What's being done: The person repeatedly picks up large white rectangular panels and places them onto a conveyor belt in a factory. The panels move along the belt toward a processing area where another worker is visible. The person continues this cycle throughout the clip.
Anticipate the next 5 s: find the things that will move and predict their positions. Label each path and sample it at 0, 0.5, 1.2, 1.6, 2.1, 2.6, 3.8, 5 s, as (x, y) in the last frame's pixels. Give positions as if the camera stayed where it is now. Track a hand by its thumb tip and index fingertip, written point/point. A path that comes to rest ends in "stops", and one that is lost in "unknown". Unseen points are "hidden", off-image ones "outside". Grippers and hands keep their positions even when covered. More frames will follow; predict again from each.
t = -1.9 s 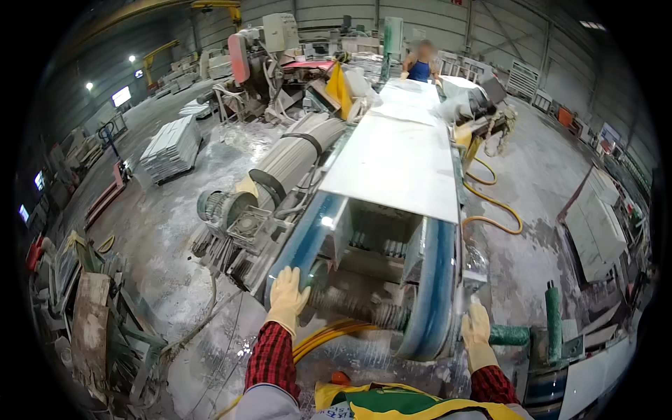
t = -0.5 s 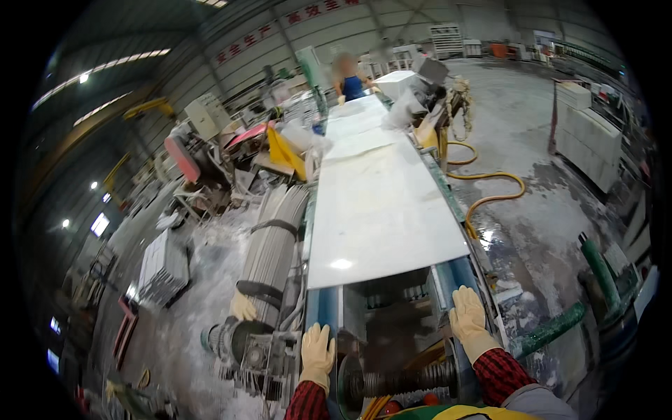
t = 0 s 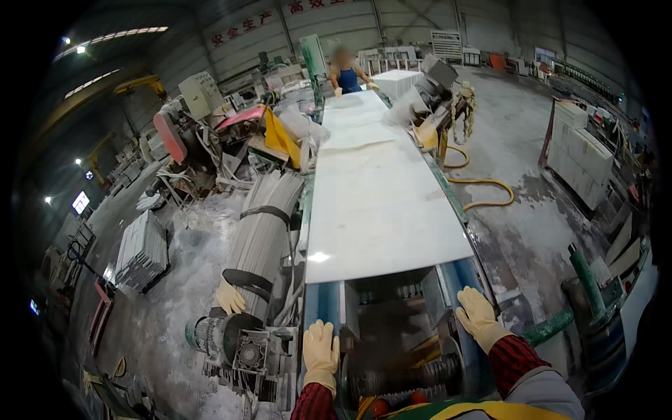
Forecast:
left hand: (336, 337)/(331, 326) (337, 339)/(331, 328) (337, 342)/(331, 329) (336, 343)/(331, 332) (337, 345)/(331, 333) (336, 347)/(330, 335) (333, 351)/(328, 339) (333, 355)/(328, 342)
right hand: (461, 311)/(463, 295) (466, 311)/(465, 299) (467, 311)/(465, 300) (469, 308)/(466, 304) (468, 310)/(465, 304) (469, 311)/(466, 305) (468, 316)/(465, 308) (468, 319)/(466, 312)

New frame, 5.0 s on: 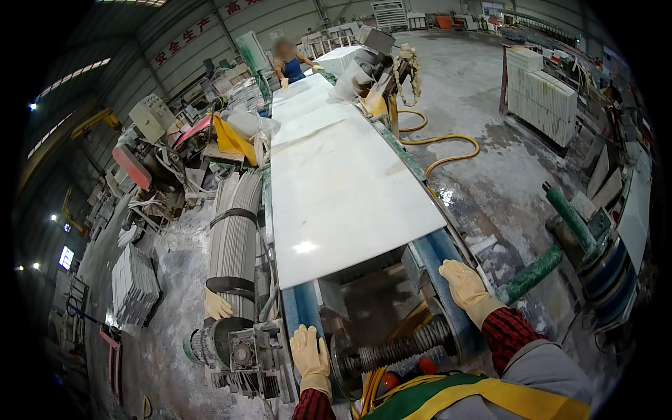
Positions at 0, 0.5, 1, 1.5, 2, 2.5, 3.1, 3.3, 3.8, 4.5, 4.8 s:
left hand: (321, 341)/(313, 328) (322, 342)/(313, 330) (321, 344)/(313, 332) (321, 346)/(313, 335) (322, 347)/(314, 337) (323, 350)/(315, 339) (323, 350)/(315, 338) (320, 354)/(313, 342) (319, 355)/(312, 343) unknown
right hand: (446, 277)/(442, 270) (447, 279)/(442, 272) (449, 281)/(444, 274) (450, 281)/(445, 276) (450, 283)/(446, 277) (453, 285)/(447, 278) (452, 288)/(446, 280) (447, 290)/(441, 281) (449, 293)/(445, 284) stops

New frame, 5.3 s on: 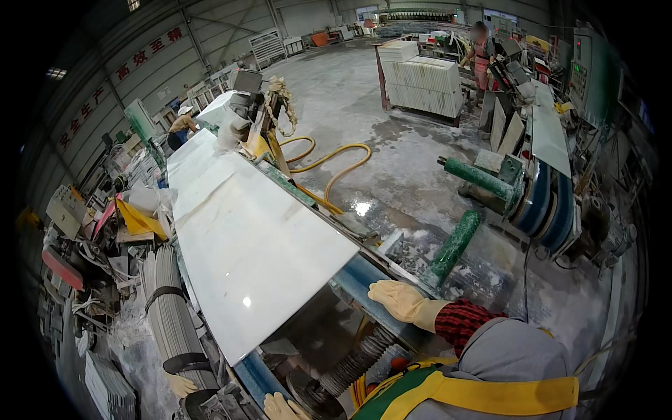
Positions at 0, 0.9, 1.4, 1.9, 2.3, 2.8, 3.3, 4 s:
white rectangular stone panel: (272, 267) (272, 267) (272, 267) (272, 267) (272, 267) (272, 267) (272, 267) (282, 283)
right hand: (380, 302)/(372, 296) (381, 304)/(374, 298) (383, 304)/(377, 299) (385, 306)/(378, 301) (388, 306)/(381, 300) (389, 310)/(380, 304) (394, 312)/(383, 304) (308, 301)/(309, 301)

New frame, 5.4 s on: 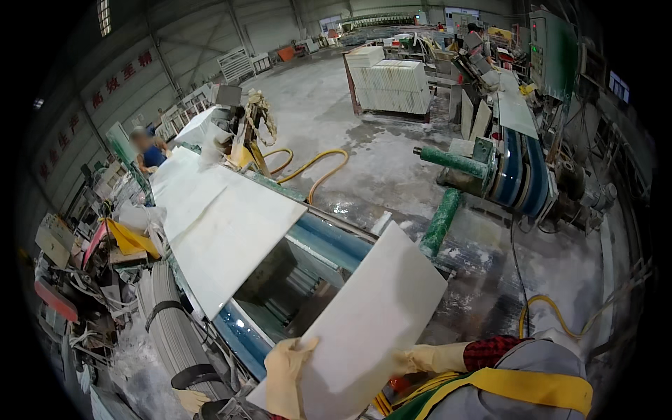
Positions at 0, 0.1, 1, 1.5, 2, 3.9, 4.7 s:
white rectangular stone panel: (359, 328) (369, 324) (508, 176) (515, 206) (519, 183) (515, 172) (513, 168)
left hand: (313, 343)/(295, 344) (313, 349)/(297, 352) (468, 190)/(468, 204) (485, 196)/(482, 207) (495, 178)/(487, 183) (482, 180)/(481, 185) (445, 225)/(440, 229)
right hand: (390, 356)/(384, 359) (394, 356)/(386, 359) (537, 180)/(533, 180) (533, 204)/(533, 208) (540, 195)/(537, 195) (539, 207)/(535, 218) (521, 238)/(516, 246)

